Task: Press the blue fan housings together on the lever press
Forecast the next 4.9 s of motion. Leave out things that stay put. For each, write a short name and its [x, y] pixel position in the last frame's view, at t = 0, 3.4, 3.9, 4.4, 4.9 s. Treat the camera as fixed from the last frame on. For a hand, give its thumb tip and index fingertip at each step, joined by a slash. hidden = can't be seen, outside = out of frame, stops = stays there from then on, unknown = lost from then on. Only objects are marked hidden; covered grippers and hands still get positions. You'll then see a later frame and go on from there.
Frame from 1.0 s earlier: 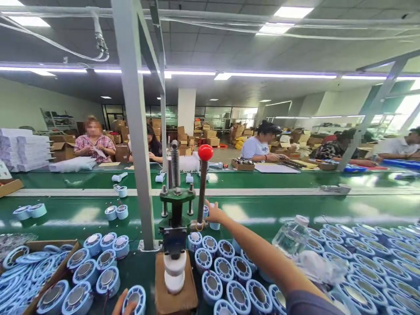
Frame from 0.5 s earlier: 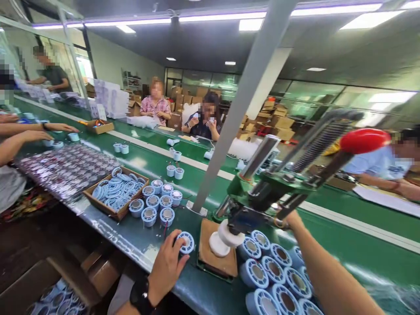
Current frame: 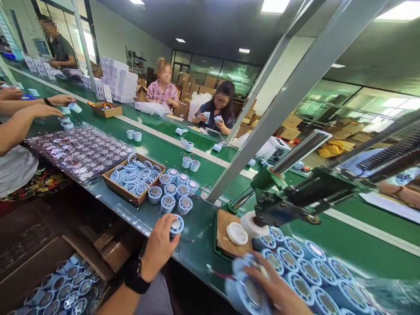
blue fan housing: [248, 284] [205, 212] [205, 245] [222, 267] [217, 268]
blue ring cover: hidden [187, 237] [186, 240] [185, 239] [219, 265]
left hand: [175, 233]/[179, 220] [187, 246]/[190, 227] [183, 245]/[191, 227] [186, 246]/[189, 227] [212, 271]/[233, 251]

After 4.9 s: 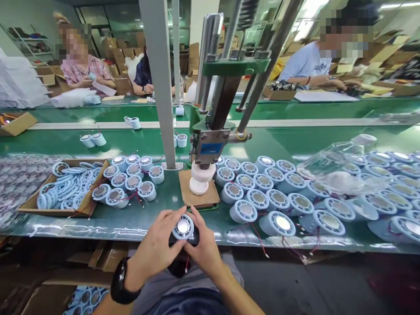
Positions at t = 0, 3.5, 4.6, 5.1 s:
blue fan housing: [183, 230] [168, 182] stops
blue fan housing: hidden [287, 179] [203, 222] [184, 223]
left hand: [178, 236]/[188, 209] [85, 173]/[79, 180] [166, 229]/[161, 206] [157, 219]/[164, 210]
right hand: [184, 236]/[189, 207] [270, 178]/[263, 177] [202, 229]/[202, 212] [184, 230]/[185, 207]

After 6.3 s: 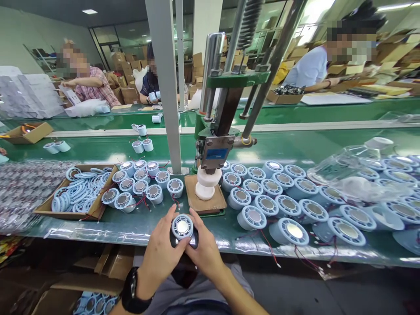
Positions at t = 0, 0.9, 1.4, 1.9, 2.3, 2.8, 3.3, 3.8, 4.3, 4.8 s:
blue fan housing: [182, 228] [188, 213] [205, 189] [205, 190] [199, 201] [175, 198] [175, 195] stops
blue fan housing: hidden hidden hidden hidden hidden hidden [236, 247] [204, 230] [194, 234] [187, 236]
blue ring cover: hidden hidden hidden hidden hidden hidden hidden [160, 229] [169, 229] [187, 234]
left hand: [183, 234]/[177, 205] [193, 220]/[186, 198] [215, 193]/[208, 175] [214, 191]/[199, 167] [204, 207]/[192, 183] [173, 208]/[178, 194] [81, 202]/[86, 201] [147, 233]/[157, 231] [173, 237]/[167, 215] [186, 242]/[181, 216]
right hand: [188, 239]/[189, 210] outside outside unknown

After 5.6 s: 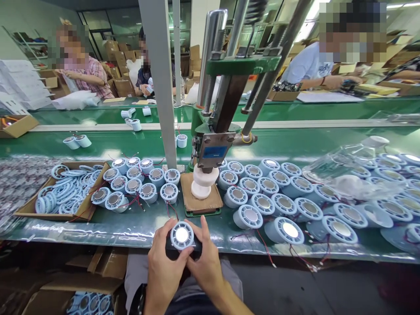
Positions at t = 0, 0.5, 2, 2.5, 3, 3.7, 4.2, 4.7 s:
blue fan housing: [182, 236] [182, 237] [176, 232] [154, 207] stops
blue fan housing: hidden hidden hidden hidden [291, 201] [218, 228] [218, 229] [194, 233]
blue ring cover: hidden hidden hidden hidden hidden [178, 232] [179, 230] [189, 239]
left hand: [183, 243]/[172, 221] [185, 242]/[180, 220] [175, 235]/[171, 212] [110, 203]/[113, 191] [70, 195]/[72, 194] [179, 238]/[178, 215] [178, 239]/[176, 212] [187, 246]/[177, 216]
right hand: [186, 244]/[204, 217] [200, 248]/[187, 218] unknown

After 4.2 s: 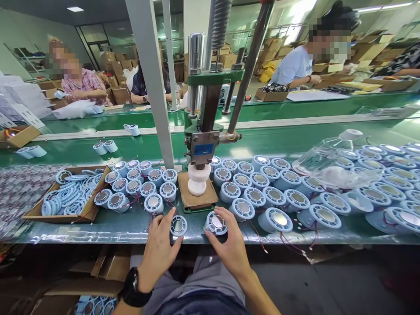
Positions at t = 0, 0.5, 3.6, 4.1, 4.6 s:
blue fan housing: [216, 224] [194, 229] [158, 208] stops
blue ring cover: [178, 226] [186, 231] hidden hidden hidden
left hand: [178, 235]/[174, 209] [185, 238]/[175, 210] [160, 218]/[162, 198] [83, 193]/[83, 194] [175, 238]/[187, 236]
right hand: [211, 227]/[214, 211] [198, 239]/[196, 215] unknown

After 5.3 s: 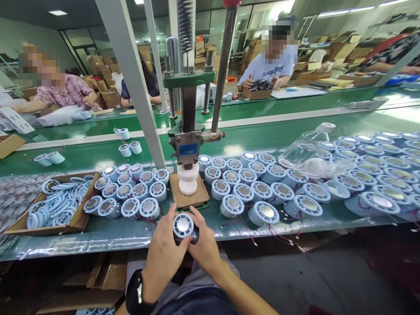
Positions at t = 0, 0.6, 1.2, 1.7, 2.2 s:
press lever with red knob: [232, 3] [232, 3] outside outside outside
blue fan housing: [183, 227] [170, 200] [187, 184] [187, 182] [159, 222]
left hand: [183, 233]/[175, 205] [179, 208]/[171, 190] [194, 189]/[183, 167] [194, 189]/[178, 167] [159, 225]/[157, 206]
right hand: [186, 235]/[188, 208] [243, 64]/[236, 20] unknown

